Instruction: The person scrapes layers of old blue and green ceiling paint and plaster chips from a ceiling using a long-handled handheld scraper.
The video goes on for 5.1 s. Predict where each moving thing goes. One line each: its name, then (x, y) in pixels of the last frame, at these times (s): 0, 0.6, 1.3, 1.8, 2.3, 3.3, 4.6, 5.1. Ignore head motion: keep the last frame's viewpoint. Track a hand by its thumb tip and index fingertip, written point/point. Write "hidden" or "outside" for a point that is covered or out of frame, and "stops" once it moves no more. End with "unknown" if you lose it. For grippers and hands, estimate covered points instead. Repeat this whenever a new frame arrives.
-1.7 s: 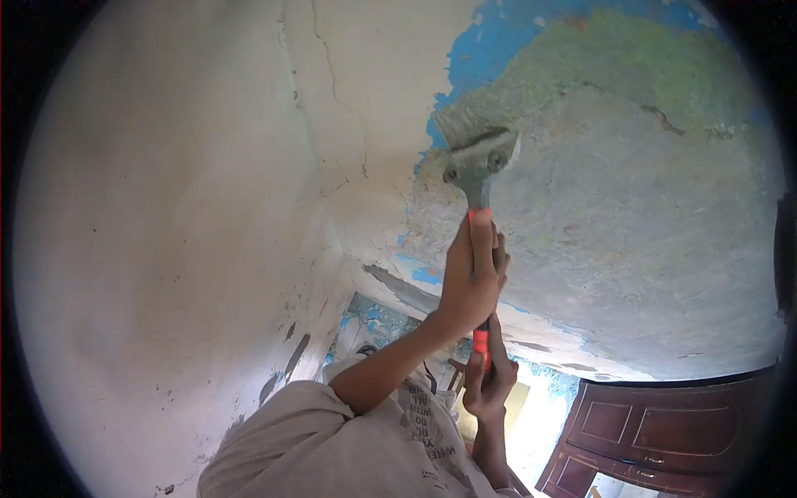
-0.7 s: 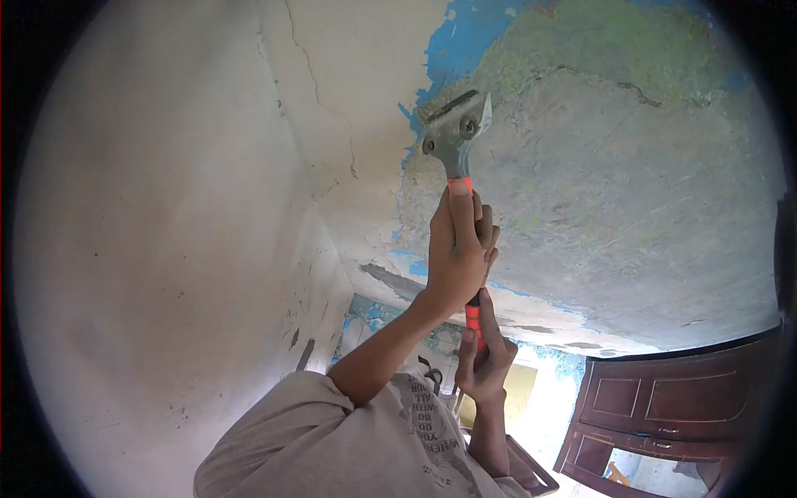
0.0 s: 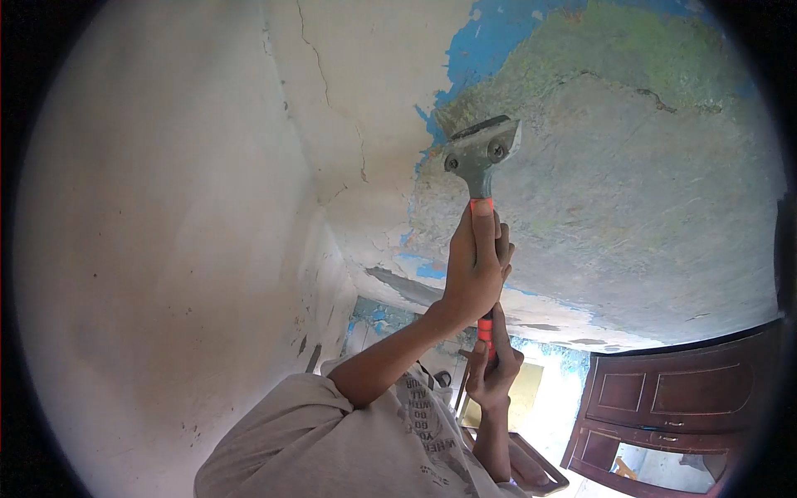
metal scraper with orange and black handle: (482, 207) (480, 201) (487, 210) (478, 198) (476, 195) (474, 198) (471, 193) (468, 203)
left hand: (482, 201)/(496, 233) (482, 200)/(496, 232) (488, 206)/(500, 236) (477, 199)/(493, 230) (475, 190)/(492, 224) (475, 194)/(487, 228) (475, 189)/(483, 226) (474, 199)/(479, 232)
right hand: (479, 342)/(494, 305) (487, 340)/(501, 299) (490, 342)/(505, 304) (484, 337)/(496, 299) (484, 335)/(497, 295) (473, 336)/(488, 296) (464, 337)/(481, 299) (464, 335)/(484, 295)

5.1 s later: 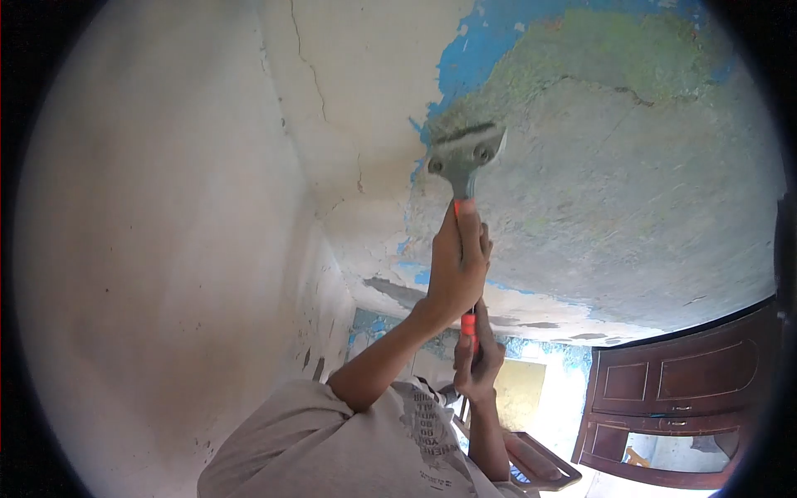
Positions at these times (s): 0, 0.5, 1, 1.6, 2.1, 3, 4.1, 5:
metal scraper with orange and black handle: (463, 207) (463, 199) (462, 201) (459, 215) (454, 193) (444, 217) stops
left hand: (469, 203)/(475, 233) (468, 195)/(478, 227) (467, 199)/(476, 232) (464, 211)/(470, 239) (459, 195)/(464, 223) (447, 202)/(453, 234) stops
right hand: (468, 334)/(484, 294) (467, 331)/(482, 291) (469, 335)/(484, 295) (455, 339)/(469, 304) (437, 324)/(454, 290) (413, 316)/(410, 318) (405, 317)/(403, 319) (400, 320)/(398, 318)

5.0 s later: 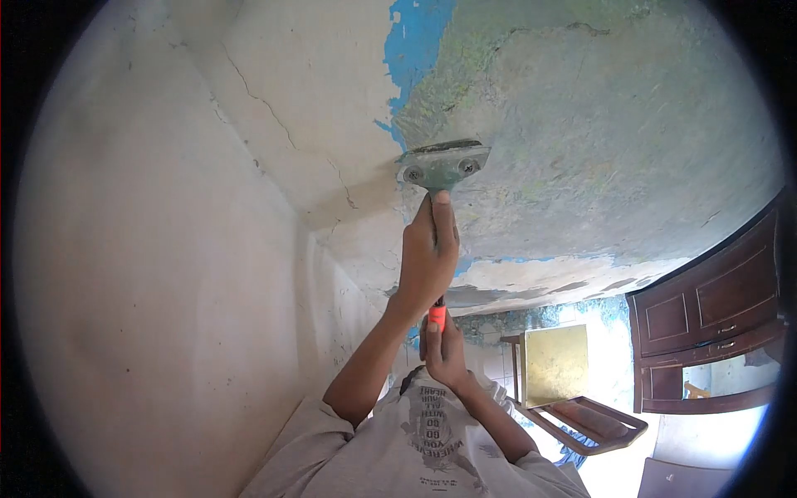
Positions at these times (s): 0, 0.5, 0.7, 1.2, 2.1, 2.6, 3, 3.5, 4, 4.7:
metal scraper with orange and black handle: (438, 208) (449, 232) (462, 253) (438, 218) stops
left hand: (443, 195)/(450, 224) (450, 218)/(460, 246) (460, 245)/(465, 267) (426, 294)/(430, 309) (422, 295)/(421, 307) (419, 293)/(418, 302) (417, 298)/(416, 310) (421, 293)/(421, 304) (421, 295)/(418, 310) (418, 297)/(412, 313)
right hand: (426, 322)/(425, 321) (479, 289)/(468, 273) (472, 234)/(458, 245) (439, 174)/(428, 218) (434, 172)/(427, 213) (429, 173)/(422, 211) (429, 172)/(423, 211) (432, 173)/(423, 210) (436, 169)/(424, 206) (444, 163)/(426, 200)

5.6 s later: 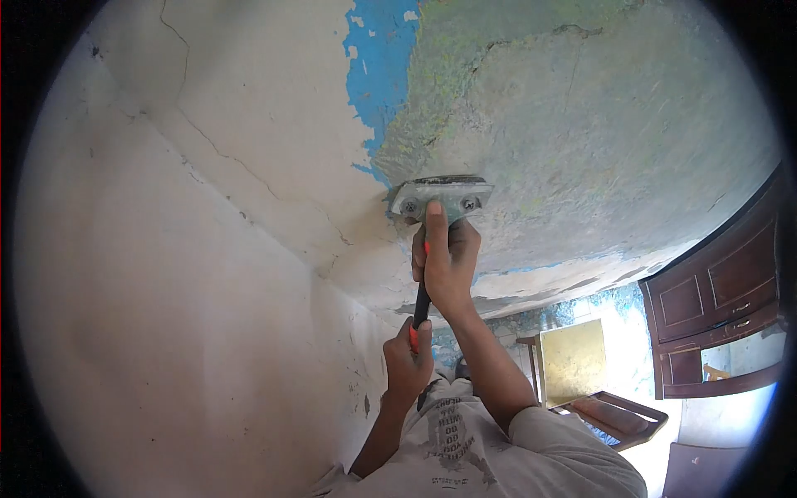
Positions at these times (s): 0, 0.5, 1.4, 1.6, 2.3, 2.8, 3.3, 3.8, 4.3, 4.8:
metal scraper with orange and black handle: (433, 248) (437, 233) (431, 224) (446, 231) (486, 239) (469, 221) (464, 215) (465, 214) (466, 213) (456, 213)
left hand: (425, 322)/(424, 336) (425, 325)/(426, 344) (420, 333)/(424, 347) (441, 323)/(451, 337) (459, 197)/(500, 211) (434, 178)/(489, 201) (426, 174)/(482, 199) (423, 172)/(480, 198) (424, 171)/(483, 198) (414, 173)/(471, 197)
right hand: (433, 202)/(424, 244) (440, 185)/(429, 244) (431, 168)/(414, 211) (439, 229)/(426, 240) (480, 321)/(484, 280) (483, 335)/(493, 291) (490, 335)/(500, 290) (496, 336)/(507, 289) (497, 337)/(505, 292) (494, 338)/(501, 293)

